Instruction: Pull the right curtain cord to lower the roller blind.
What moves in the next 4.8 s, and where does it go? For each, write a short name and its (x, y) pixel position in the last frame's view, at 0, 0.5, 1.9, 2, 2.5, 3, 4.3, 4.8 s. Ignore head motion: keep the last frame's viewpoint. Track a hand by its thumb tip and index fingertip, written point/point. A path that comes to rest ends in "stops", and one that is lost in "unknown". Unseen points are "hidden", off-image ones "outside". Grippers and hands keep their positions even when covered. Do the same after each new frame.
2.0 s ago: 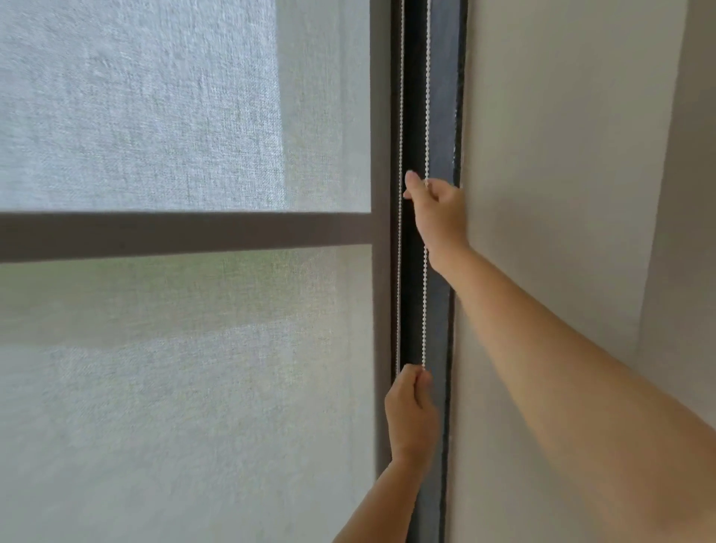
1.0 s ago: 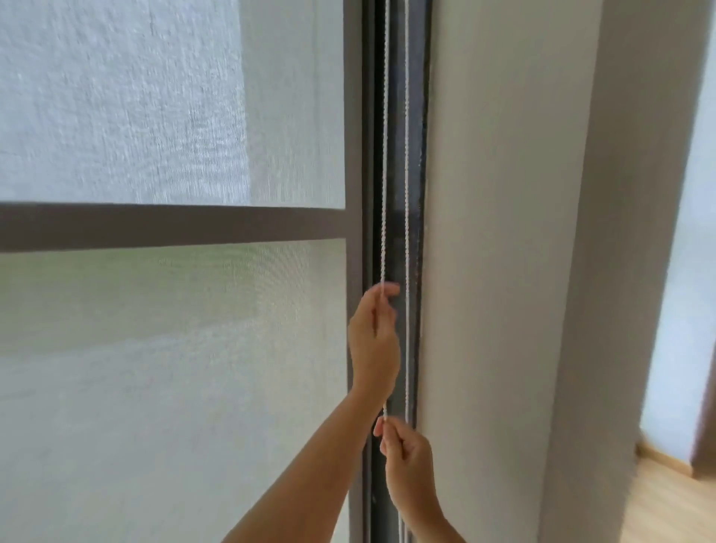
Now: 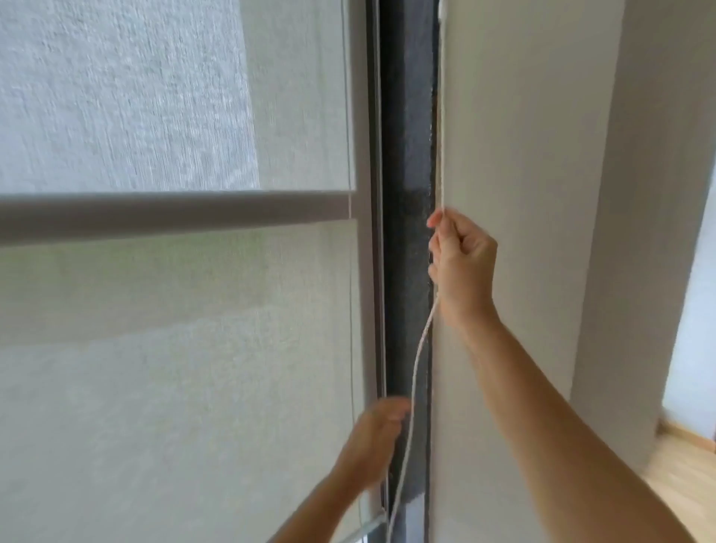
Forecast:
white beaded blind cord: (439, 286) (382, 243) (379, 245) (372, 277) (404, 273) (409, 247) (427, 277) (425, 262)
grey fabric roller blind: (185, 263) (170, 258) (143, 194) (143, 179) (128, 146) (129, 110) (122, 104) outside
left hand: (401, 413)/(419, 404) (375, 255)/(400, 268) (376, 254)/(398, 262) (368, 298)/(386, 311) (399, 411)/(423, 418) (402, 485)/(411, 492) outside (391, 472)/(394, 456)
right hand: (444, 218)/(427, 229) (386, 421)/(375, 442) (389, 397)/(375, 412) (381, 425)/(367, 438) (408, 131)/(381, 125) (407, 256)/(390, 254) (420, 293)/(407, 298) (418, 272)/(420, 245)

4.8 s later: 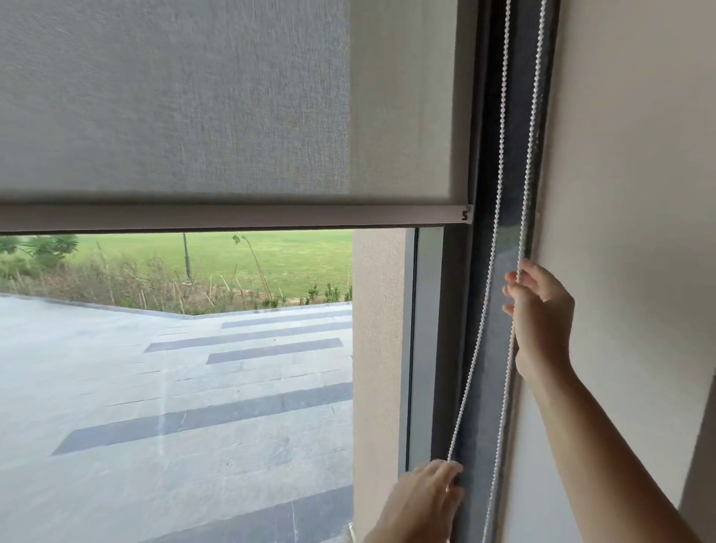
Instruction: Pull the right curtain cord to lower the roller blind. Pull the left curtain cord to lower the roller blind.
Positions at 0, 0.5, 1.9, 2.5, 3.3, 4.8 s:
white beaded blind cord: (519, 274) (478, 400) hidden hidden hidden hidden
left hand: (460, 483)/(464, 468) (205, 380)/(214, 359) outside outside outside unknown
right hand: (510, 283)/(515, 257) (317, 295)/(325, 242) outside outside outside outside

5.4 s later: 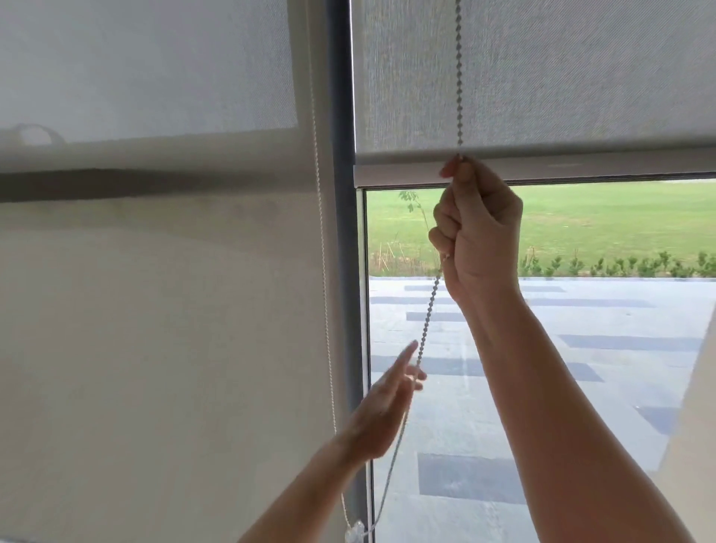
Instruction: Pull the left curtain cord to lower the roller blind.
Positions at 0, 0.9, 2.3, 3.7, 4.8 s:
beaded blind cord with clear weight: (439, 274) (386, 263) (379, 275) (401, 268) (386, 278)
grey fabric roller blind: (168, 269) (164, 258) (164, 240) (154, 196) (157, 146)
left hand: (416, 376)/(423, 342) (378, 278)/(398, 290) (371, 139)/(390, 138) (364, 316)/(387, 320) (385, 356)/(400, 372)
right hand: (452, 171)/(438, 176) (413, 274)/(394, 271) (384, 352)/(368, 364) (407, 235)/(389, 242) (385, 168)/(362, 180)

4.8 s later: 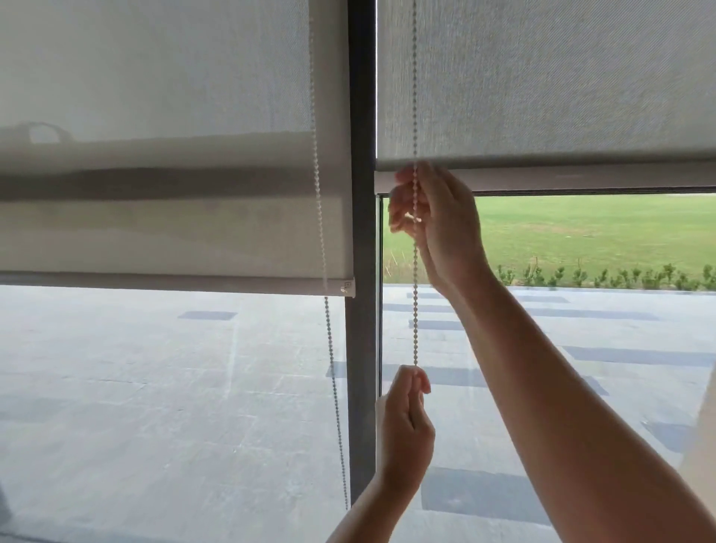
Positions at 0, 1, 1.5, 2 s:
beaded blind cord with clear weight: (415, 291) (444, 270) (443, 268) (432, 265)
grey fabric roller blind: (174, 146) (172, 93) (176, 84) (170, 70)
left hand: (410, 375)/(427, 392) (464, 423)/(456, 409) (440, 395)/(450, 415) (433, 409)/(442, 427)
right hand: (418, 173)/(394, 186) (449, 181)/(434, 185) (444, 224)/(427, 232) (429, 242)/(414, 244)

